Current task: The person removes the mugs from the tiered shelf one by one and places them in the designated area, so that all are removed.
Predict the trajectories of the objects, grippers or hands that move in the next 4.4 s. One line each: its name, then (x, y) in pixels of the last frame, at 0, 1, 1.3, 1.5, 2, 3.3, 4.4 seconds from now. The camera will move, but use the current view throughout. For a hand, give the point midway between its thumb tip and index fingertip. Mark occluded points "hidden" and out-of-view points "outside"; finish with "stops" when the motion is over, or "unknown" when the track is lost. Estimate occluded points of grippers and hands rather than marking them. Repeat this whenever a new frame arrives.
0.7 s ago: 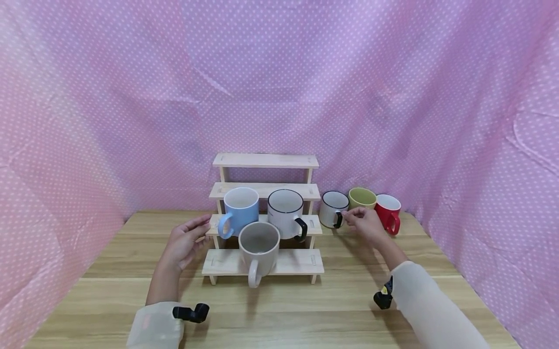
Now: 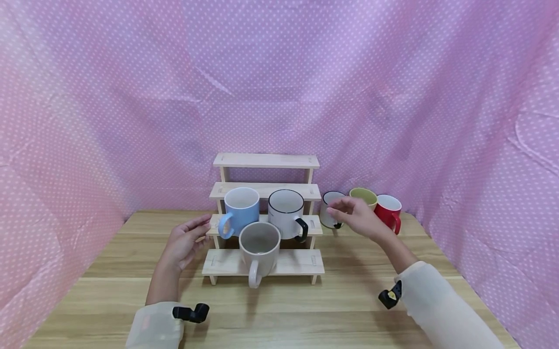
large white mug with black rim: (286, 212) (286, 212) (286, 212) (285, 213) (286, 213) (305, 211) (366, 203)
right hand: (327, 212) (300, 233) (295, 230) (294, 231) (299, 228) (331, 214) (393, 216)

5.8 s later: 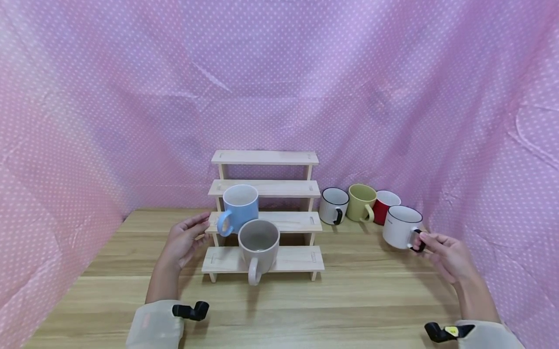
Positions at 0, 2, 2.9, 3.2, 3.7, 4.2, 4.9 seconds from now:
large white mug with black rim: (402, 227) (409, 237) stops

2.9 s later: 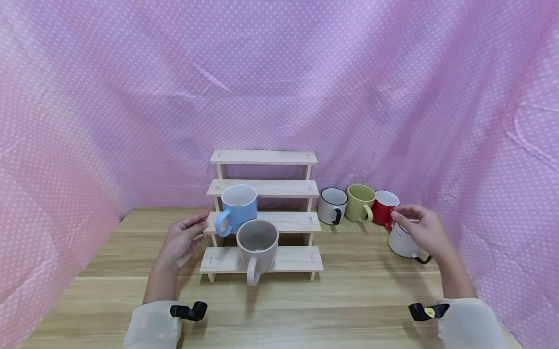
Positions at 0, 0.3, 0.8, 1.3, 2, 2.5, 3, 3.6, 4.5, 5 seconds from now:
right hand: (394, 214) (361, 210) (318, 212) (284, 219) (234, 228) (217, 225) (214, 219) (203, 226) (206, 220) (203, 222)

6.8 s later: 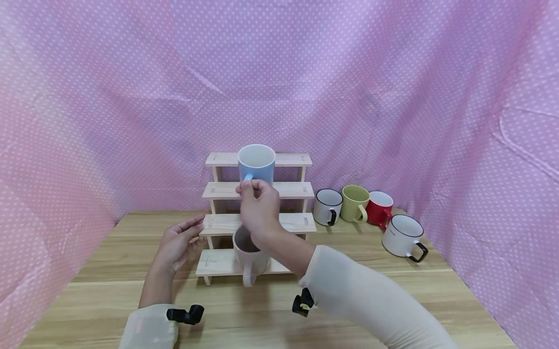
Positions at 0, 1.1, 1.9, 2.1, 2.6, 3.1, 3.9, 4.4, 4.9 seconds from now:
light blue mug: (257, 166) (348, 165) (377, 193) (379, 202) (381, 220) (375, 230) stops
right hand: (237, 184) (340, 178) (378, 210) (384, 218) (388, 237) (387, 246) (390, 251) (386, 250) (383, 228)

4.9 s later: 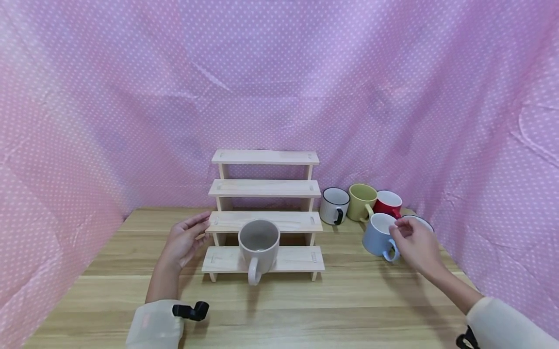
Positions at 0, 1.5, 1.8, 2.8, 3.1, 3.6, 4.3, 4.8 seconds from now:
gray-beige mug: (259, 245) (259, 245) (259, 245) (258, 243) (258, 243) (263, 244) (268, 244) (273, 245)
right hand: (391, 229) (257, 294) (252, 295) (250, 278) (250, 278) (272, 273) (288, 258) (296, 258)

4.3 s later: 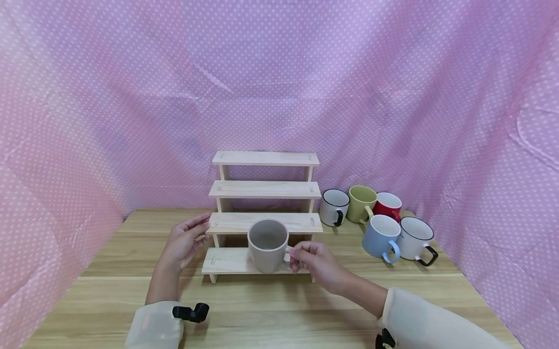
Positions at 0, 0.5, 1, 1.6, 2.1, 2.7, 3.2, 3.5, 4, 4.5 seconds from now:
gray-beige mug: (268, 245) (272, 247) (287, 237) (329, 218) (358, 217) (359, 235) (354, 236) (354, 235) stops
right hand: (288, 259) (296, 259) (311, 249) (354, 233) (381, 235) (375, 248) (365, 247) (363, 246) (358, 247) (356, 248)

